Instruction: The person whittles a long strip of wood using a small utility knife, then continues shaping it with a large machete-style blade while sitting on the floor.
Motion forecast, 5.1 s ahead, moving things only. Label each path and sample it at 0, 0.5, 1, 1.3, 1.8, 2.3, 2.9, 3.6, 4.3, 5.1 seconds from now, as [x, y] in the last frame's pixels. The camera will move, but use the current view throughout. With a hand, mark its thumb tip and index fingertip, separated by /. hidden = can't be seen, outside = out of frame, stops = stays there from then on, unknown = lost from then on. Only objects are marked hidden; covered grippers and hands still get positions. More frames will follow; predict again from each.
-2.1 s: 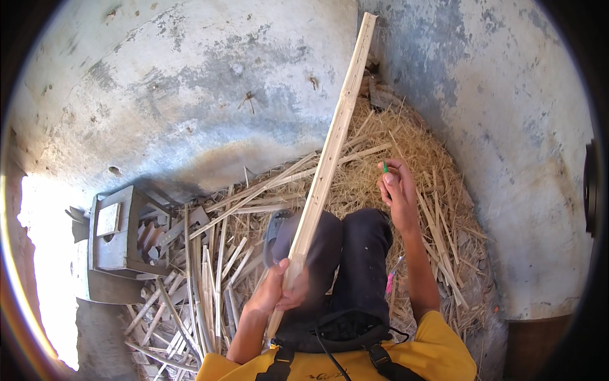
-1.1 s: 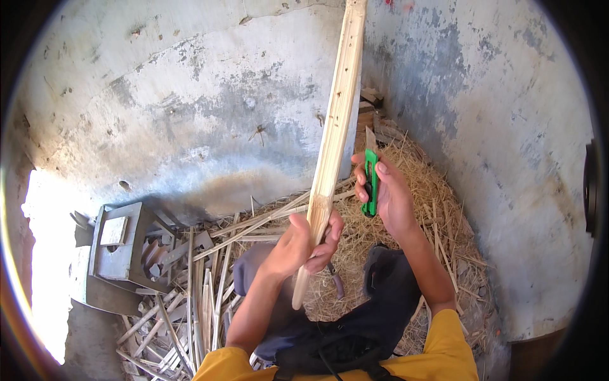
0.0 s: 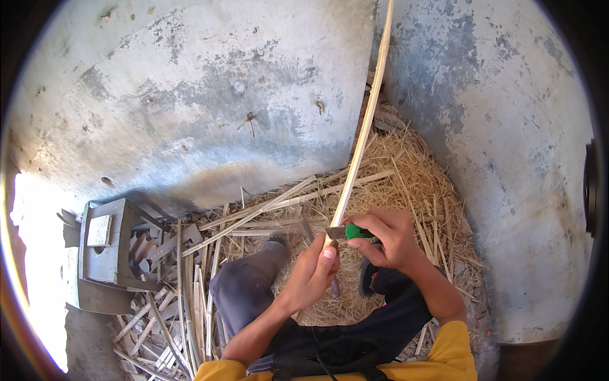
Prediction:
long pale wooden strip: [360, 152] [348, 159] [342, 162] [343, 164] [340, 164] [337, 163] [336, 163] [332, 167] [343, 183] [350, 187]
green utility knife: [354, 231] [350, 233] [353, 232] [345, 233] [345, 233] [345, 229] [344, 223] [344, 212] [370, 159] [383, 127]
left hand: [332, 244]/[335, 253] [327, 245]/[323, 249] [327, 244]/[320, 246] [329, 245]/[320, 247] [331, 244]/[316, 247] [327, 245]/[316, 246] [328, 246]/[314, 250] [327, 247]/[312, 251] [330, 257]/[317, 260] [335, 264]/[321, 266]
right hand: [347, 243]/[352, 223] [346, 242]/[346, 221] [345, 241]/[350, 227] [341, 244]/[348, 228] [341, 243]/[346, 227] [340, 237]/[345, 221] [342, 230]/[346, 216] [344, 216]/[349, 204] [364, 165]/[368, 158] [381, 129]/[383, 128]

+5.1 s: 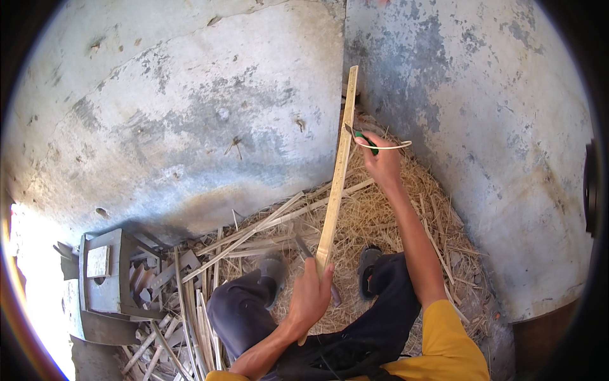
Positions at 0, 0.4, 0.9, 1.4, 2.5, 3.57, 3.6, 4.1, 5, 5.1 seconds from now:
long pale wooden strip: [336, 195] [340, 197] [329, 189] [327, 179] [323, 182] [343, 199] [344, 200] [353, 206] [322, 182] [321, 181]
green utility knife: [361, 136] [369, 140] [370, 182] [338, 235] [334, 227] [363, 155] [367, 150] [378, 145] [352, 194] [349, 206]
left hand: [332, 268]/[319, 271] [332, 266]/[320, 271] [325, 255]/[316, 263] [317, 249]/[326, 261] [319, 256]/[317, 263] [335, 268]/[325, 275] [335, 269]/[326, 275] [343, 272]/[332, 276] [319, 253]/[317, 261] [318, 252]/[321, 261]
right hand: [358, 138]/[360, 137] [366, 139]/[364, 139] [374, 164]/[356, 172] [335, 244]/[337, 229] [333, 235]/[334, 221] [360, 159]/[362, 154] [362, 155]/[364, 152] [374, 146]/[373, 145] [355, 200]/[349, 203] [349, 211]/[347, 211]

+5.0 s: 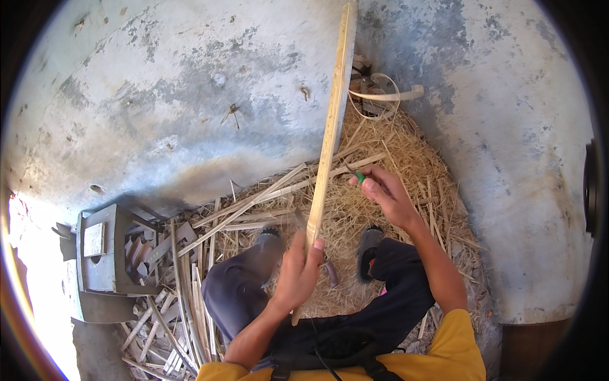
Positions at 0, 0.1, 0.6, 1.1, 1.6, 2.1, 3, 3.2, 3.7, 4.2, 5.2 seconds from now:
long pale wooden strip: [326, 159] [326, 159] [336, 162] [327, 163] [325, 163] [329, 168] [347, 182] [355, 189] [358, 189] [347, 179] [347, 166]
green utility knife: [360, 176] [355, 190] [336, 235] [331, 234] [333, 225] [344, 200] [374, 136] [390, 127] [394, 136] [375, 176] [355, 202]
left hand: [318, 240]/[315, 248] [317, 240]/[320, 249] [329, 251]/[331, 243] [321, 244]/[325, 255] [323, 243]/[321, 247] [326, 248]/[324, 254] [340, 259]/[330, 263] [344, 262]/[334, 268] [333, 250]/[330, 265] [315, 233]/[337, 259] [325, 242]/[330, 256]
right hand: [363, 184]/[356, 185] [355, 196]/[352, 194] [331, 248]/[337, 231] [328, 245]/[333, 229] [328, 236]/[335, 223] [341, 207]/[348, 195] [369, 142]/[370, 140] [382, 128]/[384, 126] [386, 136]/[388, 135] [370, 180]/[367, 177] [352, 209]/[355, 199]

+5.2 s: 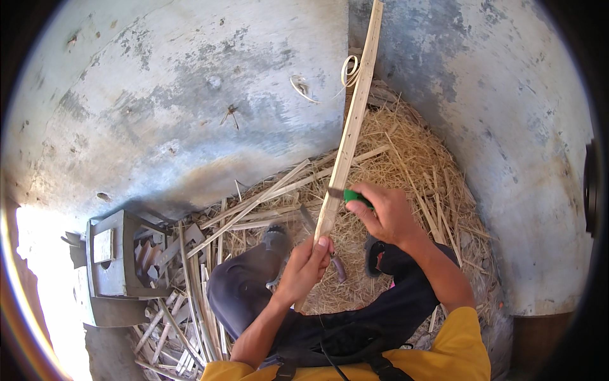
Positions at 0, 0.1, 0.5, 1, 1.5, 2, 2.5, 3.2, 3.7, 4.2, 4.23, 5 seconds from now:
long pale wooden strip: [344, 160] [344, 158] [338, 159] [339, 162] [341, 164] [341, 175] [343, 201] [329, 185] [307, 165] [296, 160] [300, 156] [305, 154]
green utility knife: [353, 196] [344, 208] [337, 212] [341, 202] [351, 194] [373, 175] [401, 148] [401, 167] [386, 186] [358, 230] [359, 234] [352, 264]
machete with brown handle: [313, 229] [313, 229] [313, 229] [313, 229] [313, 229] [313, 229] [313, 229] [313, 229] [313, 229] [313, 229] [313, 229] [326, 241]
left hand: [325, 238]/[332, 251] [324, 237]/[331, 250] [321, 235]/[324, 247] [322, 239]/[323, 244] [323, 241]/[323, 248] [324, 249]/[321, 258] [315, 284]/[313, 285] [304, 262]/[298, 261] [295, 235]/[286, 237] [284, 233]/[281, 236] [285, 234]/[283, 237] [278, 237]/[284, 251]
right hand: [349, 203]/[353, 193] [342, 216]/[348, 204] [336, 222]/[344, 209] [341, 212]/[347, 200] [345, 201]/[351, 189] [359, 172]/[363, 163] [373, 145]/[375, 140] [364, 156]/[361, 155] [359, 183]/[356, 180] [359, 233]/[363, 229] [359, 236]/[364, 232] [335, 266]/[341, 256]

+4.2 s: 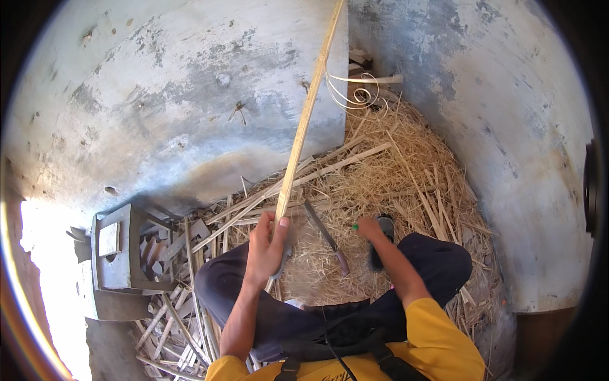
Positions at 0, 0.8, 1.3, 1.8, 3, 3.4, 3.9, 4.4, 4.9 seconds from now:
long pale wooden strip: [297, 148] [301, 147] [278, 138] [256, 160] [243, 185] [242, 184] [240, 185] [245, 182] [238, 183]
green utility knife: [357, 227] [351, 257] stops
machete with brown handle: [325, 235] [323, 234] [322, 235] [318, 237] [302, 201] [215, 192] [213, 178] [234, 100] [218, 158]
left hand: [284, 220]/[282, 224] [277, 223]/[283, 238] [259, 217]/[275, 235] [252, 241]/[264, 252] [255, 260]/[260, 265] [256, 261]/[257, 267] [253, 263]/[254, 269] [259, 264]/[253, 267] [252, 266]/[244, 268]
right hand: [357, 231]/[362, 228] [335, 261]/[340, 252] [333, 259]/[340, 252] [331, 256]/[335, 255] [341, 183]/[340, 170] [307, 190]/[306, 177] [295, 155]/[292, 140] [297, 114]/[295, 107] [293, 140]/[289, 127]

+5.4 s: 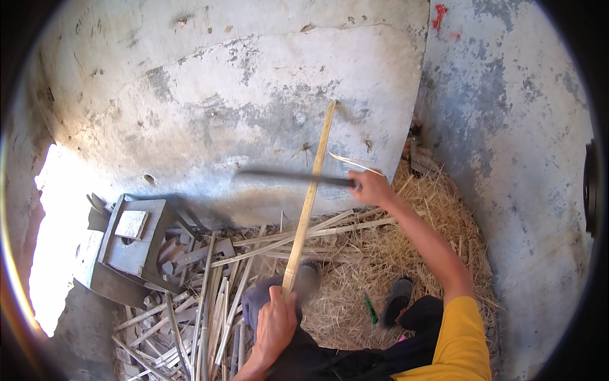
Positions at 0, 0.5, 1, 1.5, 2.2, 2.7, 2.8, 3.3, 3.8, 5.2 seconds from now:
long pale wooden strip: [304, 224] [303, 223] [305, 230] [306, 240] [277, 235] [294, 228] [296, 228] [294, 230] [302, 232] [307, 243]
machete with brown handle: [301, 177] [310, 139] [315, 151] [319, 171] [340, 158] [280, 209] [292, 178] [281, 203] [307, 186] [256, 287]
left hand: [292, 296]/[282, 296] [291, 294]/[283, 295] [269, 318]/[263, 317] [265, 332]/[259, 330] [264, 309]/[270, 323] [281, 293]/[282, 307] [282, 293]/[283, 306] [279, 290]/[288, 302] [291, 319]/[288, 321] [301, 331]/[292, 334]
right hand: [349, 188]/[349, 180] [349, 171]/[351, 164] [364, 185]/[364, 176] [378, 201]/[380, 191] [383, 203]/[385, 197] [336, 219]/[336, 210] [338, 207]/[340, 197] [308, 254]/[314, 257] [301, 237]/[298, 244] [319, 305]/[326, 292]

